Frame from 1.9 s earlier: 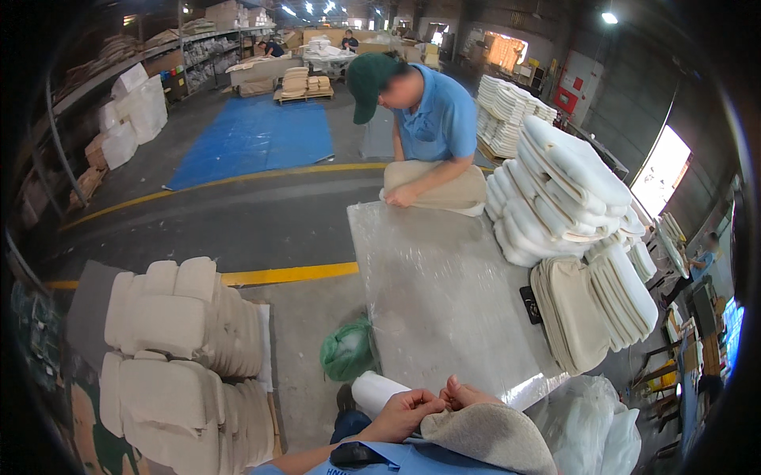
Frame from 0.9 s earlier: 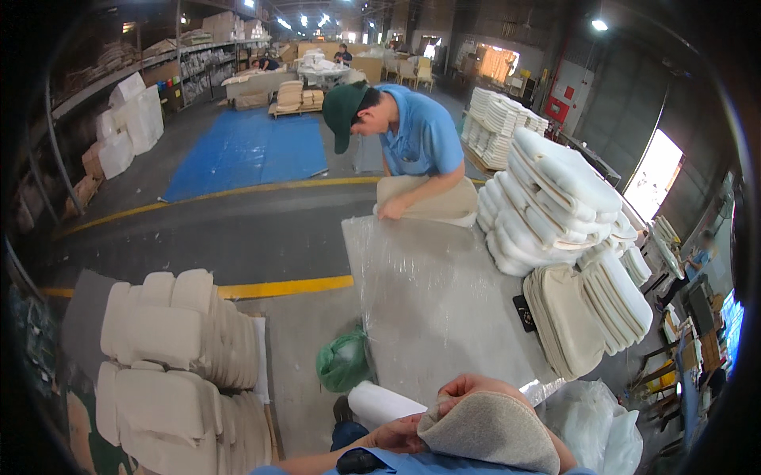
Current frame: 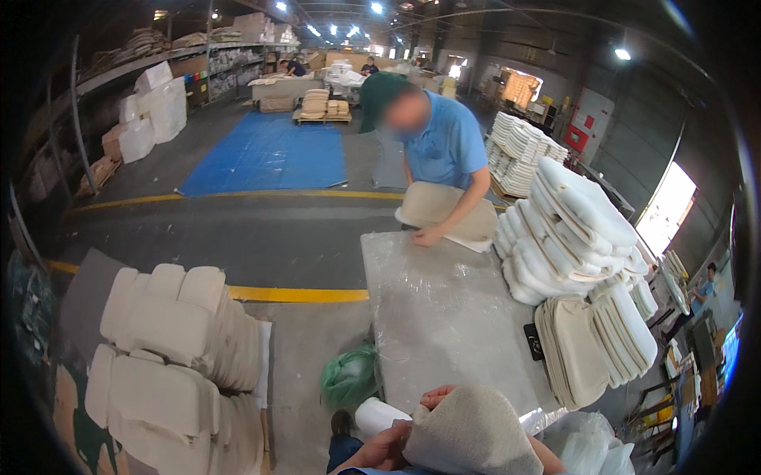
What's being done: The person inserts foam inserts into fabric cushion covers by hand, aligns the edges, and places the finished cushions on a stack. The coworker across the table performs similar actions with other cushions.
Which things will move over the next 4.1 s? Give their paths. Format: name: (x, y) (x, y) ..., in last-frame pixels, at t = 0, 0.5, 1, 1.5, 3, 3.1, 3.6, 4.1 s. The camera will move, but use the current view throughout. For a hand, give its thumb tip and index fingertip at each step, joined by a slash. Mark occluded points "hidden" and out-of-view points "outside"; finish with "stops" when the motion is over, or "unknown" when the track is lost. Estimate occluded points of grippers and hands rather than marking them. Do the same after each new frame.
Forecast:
beige fabric cushion cover: (472, 433) (465, 428) (469, 434) (442, 426) (415, 431) (416, 432) (423, 441) (417, 447)
white foam insert: (382, 418) (377, 415) (381, 413) (370, 407) (494, 449) (494, 451) (493, 458) (485, 463)
left hand: (404, 421)/(422, 420) (402, 414)/(415, 415) (399, 422)/(414, 423) (366, 422)/(382, 422) (369, 415)/(375, 398) (368, 418)/(377, 403) (375, 418)/(382, 402) (364, 398)/(375, 391)
right hand: (428, 406)/(426, 408) (421, 410)/(419, 413) (416, 411)/(416, 414) (385, 404)/(390, 405) (488, 430)/(465, 426) (498, 472)/(485, 450) outside/(478, 468) outside

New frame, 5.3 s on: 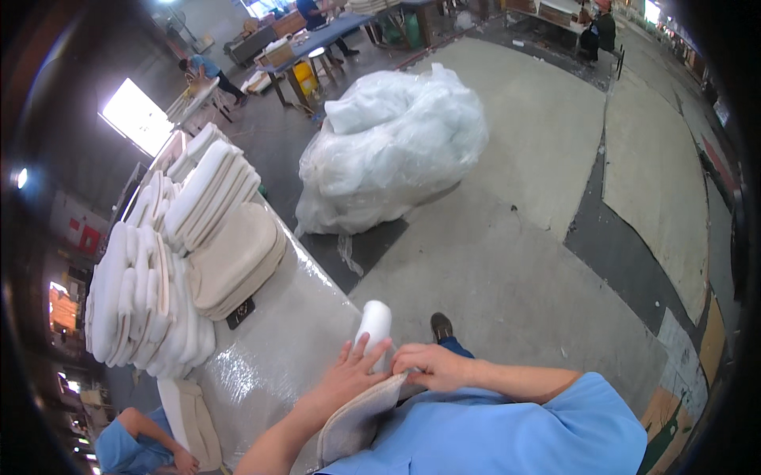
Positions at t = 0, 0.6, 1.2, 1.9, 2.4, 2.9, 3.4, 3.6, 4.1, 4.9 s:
beige fabric cushion cover: (359, 418) (365, 403) (368, 406) (362, 417) (360, 413) (353, 409) (350, 379) (351, 363) (357, 350) (356, 336)
white foam insert: (375, 332) (376, 331) (376, 323) (377, 325) (381, 321) (383, 315) (381, 303) (377, 296) stops
left hand: (380, 387)/(387, 374) (385, 364)/(390, 385) (403, 383)/(397, 374) (409, 378)/(391, 378) (411, 371)/(388, 382) (384, 372)/(377, 364) (382, 329)/(380, 322) (381, 317)/(378, 311) (378, 300)/(377, 307) (375, 301)/(378, 306)
right hand: (410, 381)/(398, 374) (399, 384)/(399, 375) (406, 389)/(380, 378) (404, 383)/(410, 377) (401, 377)/(398, 384) (400, 374)/(396, 372) (389, 332)/(387, 330) (385, 317)/(385, 322) (383, 307)/(385, 313) (383, 309)/(388, 311)

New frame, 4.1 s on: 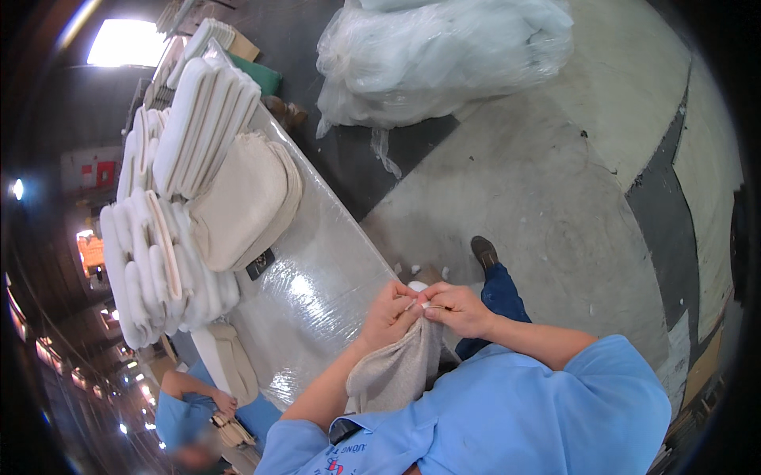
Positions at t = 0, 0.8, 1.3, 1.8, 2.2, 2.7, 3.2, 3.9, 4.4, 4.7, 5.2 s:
beige fabric cushion cover: (392, 370) (392, 360) (390, 348) (399, 346) (404, 372) (404, 367) (430, 360) (450, 357) (461, 364) (447, 366) (436, 358)
white foam insert: (417, 290) (416, 294) (417, 284) (428, 288) (416, 302) (389, 353) hidden hidden (437, 318) (421, 325) (416, 314)
left hand: (421, 307)/(419, 308) (417, 309)/(420, 308) (416, 294)/(417, 300) (423, 282)/(430, 290) (419, 311)/(422, 312) (413, 296)/(415, 300) (416, 282)/(425, 291) (429, 281)/(436, 289) (396, 332)/(406, 335) (404, 388)/(406, 382) (372, 366)/(372, 367)
right hand: (426, 314)/(428, 317) (426, 319)/(431, 318) (428, 303)/(425, 311) (434, 292)/(429, 301) (435, 307)/(433, 315) (429, 271)/(418, 289) (432, 264)/(437, 287) (455, 265)/(438, 281) (456, 259)/(440, 278) (456, 252)/(441, 272) (454, 258)/(437, 277)

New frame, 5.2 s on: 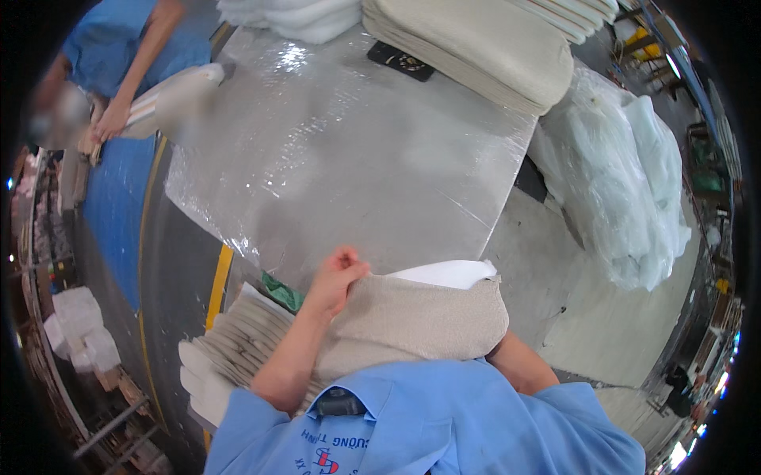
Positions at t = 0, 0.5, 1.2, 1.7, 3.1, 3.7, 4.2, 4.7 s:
beige fabric cushion cover: (414, 321) (411, 313) (426, 301) (425, 302) (420, 316) (388, 315) (383, 288) (443, 219)
white foam insert: (446, 274) (458, 270) (471, 263) (484, 265) hidden hidden (302, 258) hidden
left hand: (372, 270)/(366, 269) (391, 262)/(394, 268) (418, 257)/(424, 256) (455, 263)/(446, 258) (470, 266)/(458, 265) (283, 340)/(283, 333) (362, 290)/(352, 269) (434, 178)/(403, 149)
right hand: (496, 274)/(468, 266) (494, 275)/(466, 264) (503, 255)/(471, 245) (505, 266)/(473, 252) (472, 258)/(468, 264) (426, 259)/(422, 243) (355, 250)/(366, 237) (434, 200)/(408, 190)

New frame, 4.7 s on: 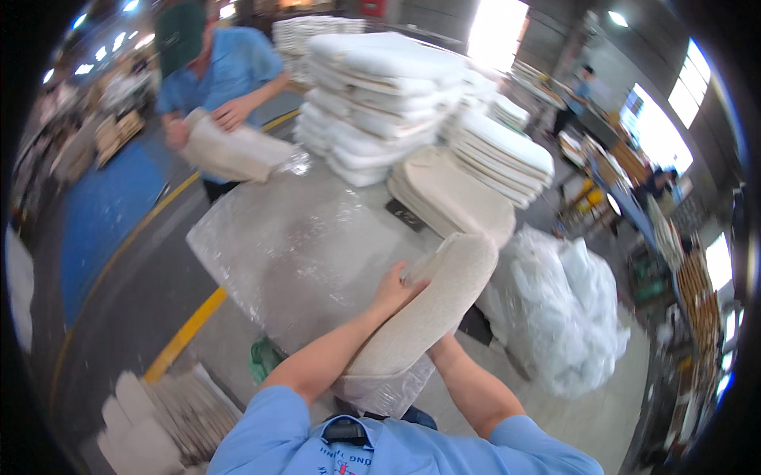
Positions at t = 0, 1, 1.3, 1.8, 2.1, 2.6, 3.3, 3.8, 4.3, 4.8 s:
beige fabric cushion cover: (426, 309) (408, 356) (422, 370) (438, 374) (425, 371) (431, 369) (417, 367) (436, 364) (427, 361) (444, 378)
white foam insert: hidden hidden (454, 333) (458, 339) (455, 339) (456, 338) (445, 353) (460, 357) (449, 352) (454, 361)
left hand: (424, 280)/(402, 267) (431, 324)/(427, 332) (433, 323)/(429, 330) (453, 320)/(445, 325) (450, 326)/(444, 332) (456, 325)/(446, 331) (450, 338)/(442, 342) (465, 339)/(462, 343) (447, 338)/(443, 339) (456, 355)/(453, 353)
right hand: (425, 290)/(407, 286) (466, 336)/(449, 332) (460, 351)/(442, 346) (451, 366)/(435, 360) (455, 361)/(441, 354) (457, 348)/(441, 345) (441, 362)/(427, 359) (453, 368)/(454, 362) (441, 366)/(440, 364) (447, 380)/(446, 377)

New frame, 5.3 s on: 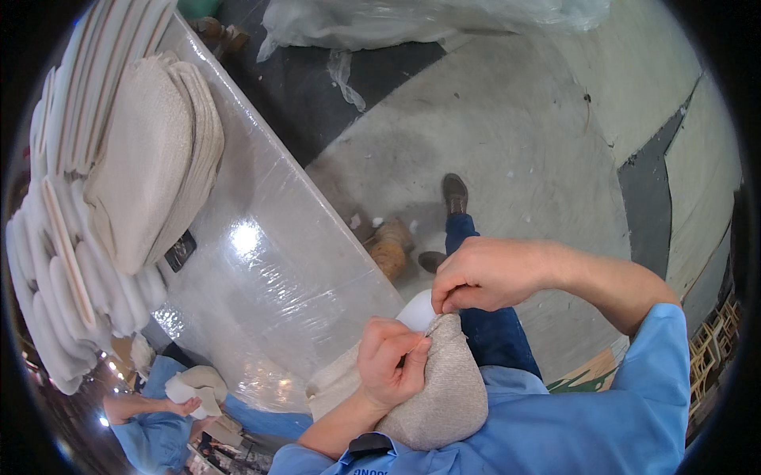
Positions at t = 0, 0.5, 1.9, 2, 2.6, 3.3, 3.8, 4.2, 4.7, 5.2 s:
beige fabric cushion cover: (430, 392) (432, 397) (436, 407) (437, 407) (432, 393) (425, 383) (427, 370) (421, 374) (426, 368) (417, 382)
white foam insert: (417, 311) (416, 312) (427, 323) (427, 323) (423, 300) (421, 300) hidden hidden hidden hidden
left hand: (429, 339)/(419, 340) (434, 340)/(426, 342) (439, 350)/(432, 355) (439, 350)/(432, 354) (429, 325)/(423, 321) (423, 309)/(416, 308) (421, 286)/(408, 289) (404, 296)/(389, 299) (402, 288)/(392, 301) (416, 295)/(409, 301)
right hand: (450, 310)/(443, 308) (452, 314)/(446, 310) (462, 322)/(453, 319) (460, 324)/(451, 321) (442, 306)/(441, 300) (435, 299)/(437, 296) (427, 279)/(433, 287) (419, 284)/(423, 291) (409, 289)/(414, 291) (428, 289)/(425, 301)

